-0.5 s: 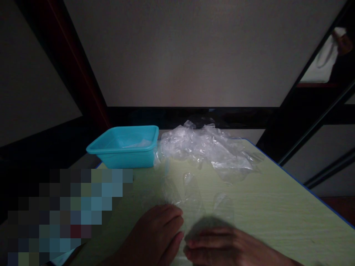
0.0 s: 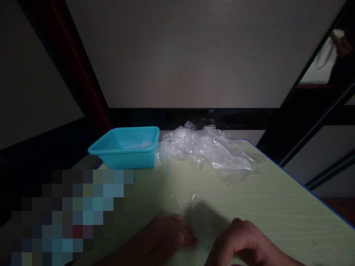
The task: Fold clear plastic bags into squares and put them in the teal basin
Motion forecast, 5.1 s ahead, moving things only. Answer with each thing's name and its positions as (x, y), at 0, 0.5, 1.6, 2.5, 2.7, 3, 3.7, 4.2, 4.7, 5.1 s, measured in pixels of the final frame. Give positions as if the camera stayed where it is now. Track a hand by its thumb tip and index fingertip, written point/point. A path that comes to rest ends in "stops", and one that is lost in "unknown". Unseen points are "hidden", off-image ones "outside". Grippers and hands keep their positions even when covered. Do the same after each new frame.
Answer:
clear plastic glove: (200, 233) (202, 210) (204, 211) (202, 209) (202, 209) (207, 215) (198, 211) (202, 217) (197, 217) (196, 220)
right hand: outside (224, 183)/(223, 186) (226, 176)/(218, 173) (223, 184)/(225, 171) (221, 190)/(219, 173) (225, 204)/(215, 198) (218, 195)/(216, 191) (230, 188)/(222, 182) (221, 199)/(208, 195) (207, 220)/(192, 203)

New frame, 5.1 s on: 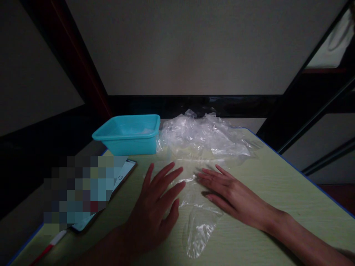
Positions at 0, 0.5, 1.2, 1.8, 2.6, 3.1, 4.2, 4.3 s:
clear plastic glove: (195, 196) (197, 206) (202, 210) (207, 215) (201, 222) (201, 214) stops
left hand: (172, 197)/(188, 186) (182, 210)/(199, 201) (184, 226)/(199, 201) (190, 240)/(204, 212) (178, 200)/(181, 181) (179, 200)/(185, 183) outside outside
right hand: (205, 197)/(192, 183) (205, 204)/(191, 194) (208, 200)/(195, 194) (204, 199)/(194, 180) (202, 209)/(193, 183) (204, 194)/(198, 172) (201, 208)/(190, 189) (201, 207)/(190, 188)

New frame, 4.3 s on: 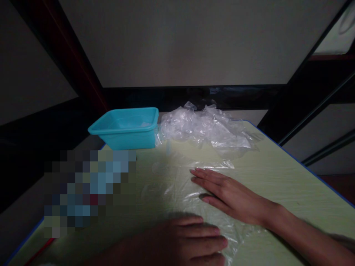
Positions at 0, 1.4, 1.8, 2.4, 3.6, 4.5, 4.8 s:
left hand: outside outside (208, 247)/(211, 243) (200, 222)/(206, 221) (191, 211)/(193, 225) stops

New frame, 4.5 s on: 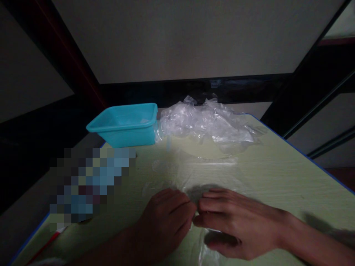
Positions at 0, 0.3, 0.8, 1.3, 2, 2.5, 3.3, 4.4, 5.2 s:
left hand: (192, 209)/(194, 221) (193, 208)/(196, 219) (195, 209)/(194, 224) (196, 211)/(193, 225) (195, 215)/(201, 223) (196, 231)/(197, 242) (198, 224)/(205, 231) (198, 228)/(201, 233) (199, 227)/(203, 230)
right hand: (207, 247)/(198, 229) (208, 233)/(201, 234) (210, 224)/(207, 235) (211, 219)/(204, 229) (213, 210)/(206, 222) (211, 206)/(205, 215) (209, 206)/(203, 215) (205, 209)/(203, 217) (204, 209)/(204, 218)

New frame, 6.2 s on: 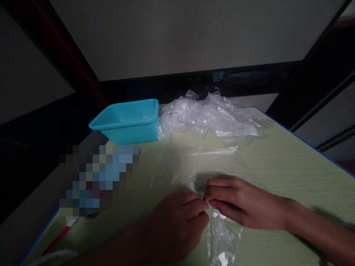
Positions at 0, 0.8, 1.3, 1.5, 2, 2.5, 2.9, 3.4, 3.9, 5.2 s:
clear plastic glove: (206, 190) (207, 191) (207, 197) (206, 197) (209, 197) (220, 206) (220, 208) (218, 213) (218, 212) (209, 198)
left hand: (202, 221)/(206, 226) (196, 202)/(204, 190) (192, 197)/(199, 184) (193, 200)/(200, 180) (196, 208)/(203, 181) (201, 222)/(210, 193) (202, 227)/(211, 197) (203, 214)/(208, 201) (193, 200)/(197, 172) (187, 187)/(187, 169)
right hand: (209, 203)/(209, 213) (209, 197)/(197, 167) (207, 194)/(193, 172) (206, 195)/(197, 166) (211, 175)/(206, 153) (219, 164)/(213, 151) (216, 171)/(204, 158) (218, 187)/(194, 172) (207, 205)/(192, 170) (208, 195)/(196, 163)

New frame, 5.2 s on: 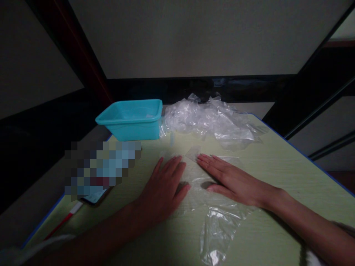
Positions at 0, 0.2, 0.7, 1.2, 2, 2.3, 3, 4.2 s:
clear plastic glove: (205, 194) (204, 194) (203, 195) (202, 196) (201, 195) (202, 195) (203, 195) (199, 189)
left hand: (185, 183)/(186, 167) (184, 181)/(186, 165) (184, 182)/(188, 160) (185, 185)/(189, 160) (182, 178)/(188, 158) (185, 182)/(189, 156) (191, 189)/(192, 166) (184, 182)/(184, 161)
right hand: (205, 190)/(195, 162) (204, 192)/(194, 165) (203, 205)/(189, 176) (201, 206)/(185, 177) (201, 205)/(185, 177) (200, 206)/(185, 179) (199, 194)/(194, 160) (210, 181)/(207, 154)

